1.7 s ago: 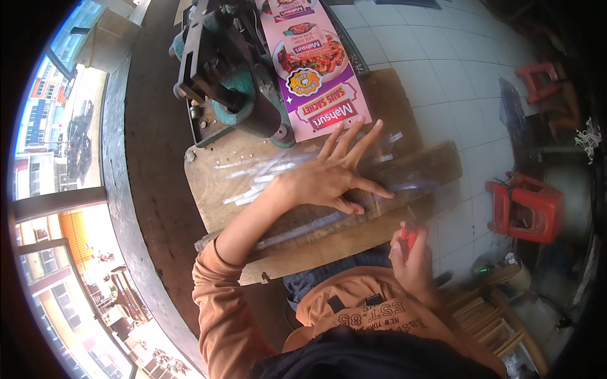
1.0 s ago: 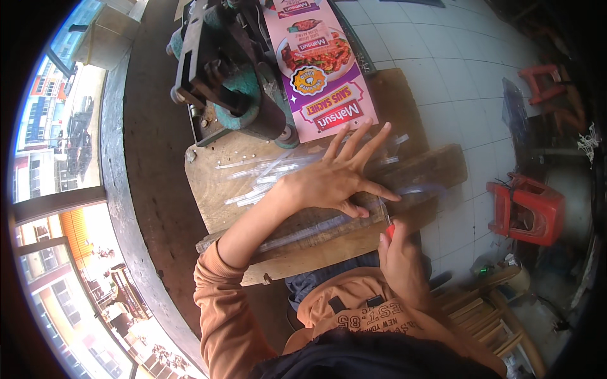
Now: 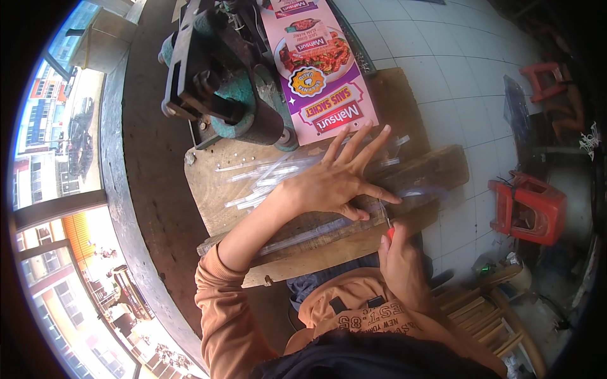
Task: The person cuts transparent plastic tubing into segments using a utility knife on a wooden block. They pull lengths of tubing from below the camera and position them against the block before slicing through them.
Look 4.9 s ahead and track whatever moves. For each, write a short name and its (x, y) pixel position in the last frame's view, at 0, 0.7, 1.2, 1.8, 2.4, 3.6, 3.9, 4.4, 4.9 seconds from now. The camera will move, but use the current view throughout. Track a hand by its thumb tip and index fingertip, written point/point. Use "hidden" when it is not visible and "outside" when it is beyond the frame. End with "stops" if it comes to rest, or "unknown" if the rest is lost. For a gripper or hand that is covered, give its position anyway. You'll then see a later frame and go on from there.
red utility knife: (391, 232) (388, 232) (388, 236) (395, 239) (427, 197) (441, 220) (426, 232) (410, 244) (393, 269)
long transparent plastic tubing: (400, 194) (403, 194) (407, 199) (405, 196) (403, 195) (400, 215) (379, 233) (376, 228) (375, 241)
transparent tubing segment: hidden hidden hidden hidden (339, 210) (284, 202) (284, 199) hidden hidden
left hand: (366, 225)/(398, 200) (366, 225)/(397, 199) (367, 230)/(398, 204) (367, 228)/(397, 202) (366, 212)/(390, 183) (350, 189)/(354, 164) (368, 241)/(364, 218) (358, 234)/(351, 217) (365, 245)/(357, 239)
right hand: (383, 240)/(392, 224) (379, 239)/(389, 229) (379, 241)/(390, 235) (390, 242)/(396, 234) (412, 198)/(418, 196) (420, 219)/(421, 223) (404, 230)/(404, 234) (382, 241)/(391, 222) (385, 240)/(389, 236)

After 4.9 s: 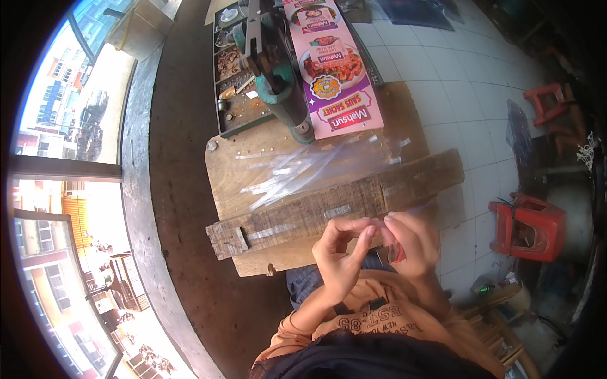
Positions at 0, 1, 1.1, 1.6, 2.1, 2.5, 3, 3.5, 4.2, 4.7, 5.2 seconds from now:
red utility knife: (396, 250) (283, 233) (266, 231) (253, 230) (249, 234) (249, 233) (260, 230) (428, 172) (426, 189) (431, 196) (429, 197)
long transparent plastic tubing: (378, 224) (272, 240) (262, 243) (258, 246) (255, 246) (320, 230) (337, 228) (336, 214) (344, 210) (343, 210) (349, 209)
left hand: (369, 228)/(362, 222) (271, 245)/(257, 242) (256, 249)/(234, 250) (249, 251)/(242, 246) (250, 252)/(243, 245) (263, 258)/(250, 258) (271, 260)/(260, 239) (271, 262)/(274, 229) (267, 261)/(287, 227) (261, 259)/(288, 225) (281, 241)/(277, 242)
right hand: (387, 224)/(391, 216) (283, 239)/(287, 230) (274, 237)/(278, 231) (263, 237)/(266, 231) (259, 240)/(262, 231) (259, 241)/(262, 233) (266, 242)/(270, 230) (409, 191)/(415, 187) (420, 192)/(410, 178) (423, 191)/(407, 188) (426, 189)/(405, 190)

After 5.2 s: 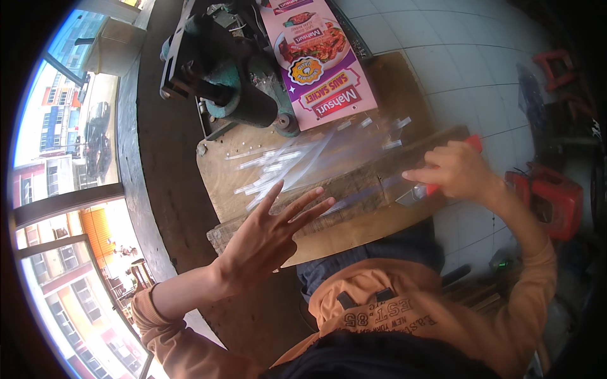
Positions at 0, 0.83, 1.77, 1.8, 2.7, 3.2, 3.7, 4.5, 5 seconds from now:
red utility knife: (436, 183) (432, 185) (440, 185) (441, 185) (400, 219) (399, 220) (398, 221) (398, 224) (395, 227)
long transparent plastic tubing: (349, 200) (368, 193) (357, 199) (358, 199) (366, 197) (364, 198) (364, 196) (410, 181) (411, 182)
left hand: (280, 240)/(276, 241) (319, 223)/(336, 209) (342, 201)/(399, 186) (342, 200)/(399, 186) (340, 206)/(405, 185) (341, 208)/(405, 185) (340, 208)/(404, 185) (362, 211)/(405, 189) (360, 213)/(403, 190)
right hand: (433, 174)/(409, 176) (425, 182)/(407, 181) (432, 180)/(410, 177) (432, 180)/(411, 175) (387, 231)/(400, 208) (386, 231)/(402, 211) (385, 231)/(400, 214) (387, 233)/(400, 223) (384, 232)/(398, 227)

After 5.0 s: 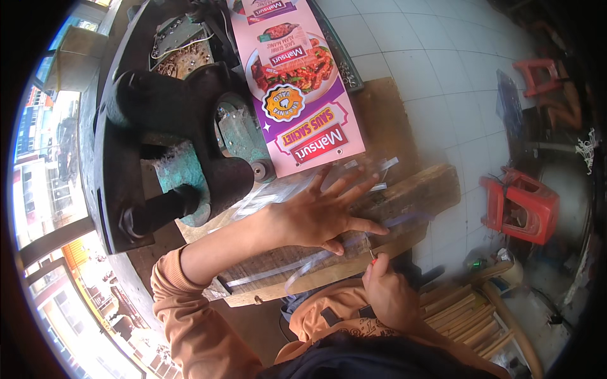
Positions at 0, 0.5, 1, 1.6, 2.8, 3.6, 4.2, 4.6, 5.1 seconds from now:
red utility knife: (375, 262) (373, 253) (423, 219) (410, 225) (433, 232) (434, 228) (434, 225) (429, 224) (437, 222)
long transparent plastic tubing: (393, 223) (391, 220) (397, 210) (388, 213) (407, 210) (408, 205) (408, 202) (405, 204) (417, 198)
transparent tubing segment: hidden hidden (285, 262) (277, 268) (280, 267) (279, 269) (275, 281) (191, 323) (260, 245)
curved transparent plastic strip: (303, 269) (301, 267) (296, 264) hidden (294, 286) (304, 283) (313, 280) (183, 323) (161, 330)
left hand: (340, 253)/(385, 231) (338, 250)/(384, 228) (338, 240)/(387, 223) (333, 249)/(351, 227) (335, 246)/(344, 227) (339, 245)/(343, 237) (295, 263)/(297, 259) (159, 355)/(154, 347) (305, 227)/(332, 196)
right hand: (364, 267)/(377, 261) (363, 260)/(376, 257) (410, 216)/(417, 209) (403, 219)/(411, 215) (424, 222)/(431, 222) unknown

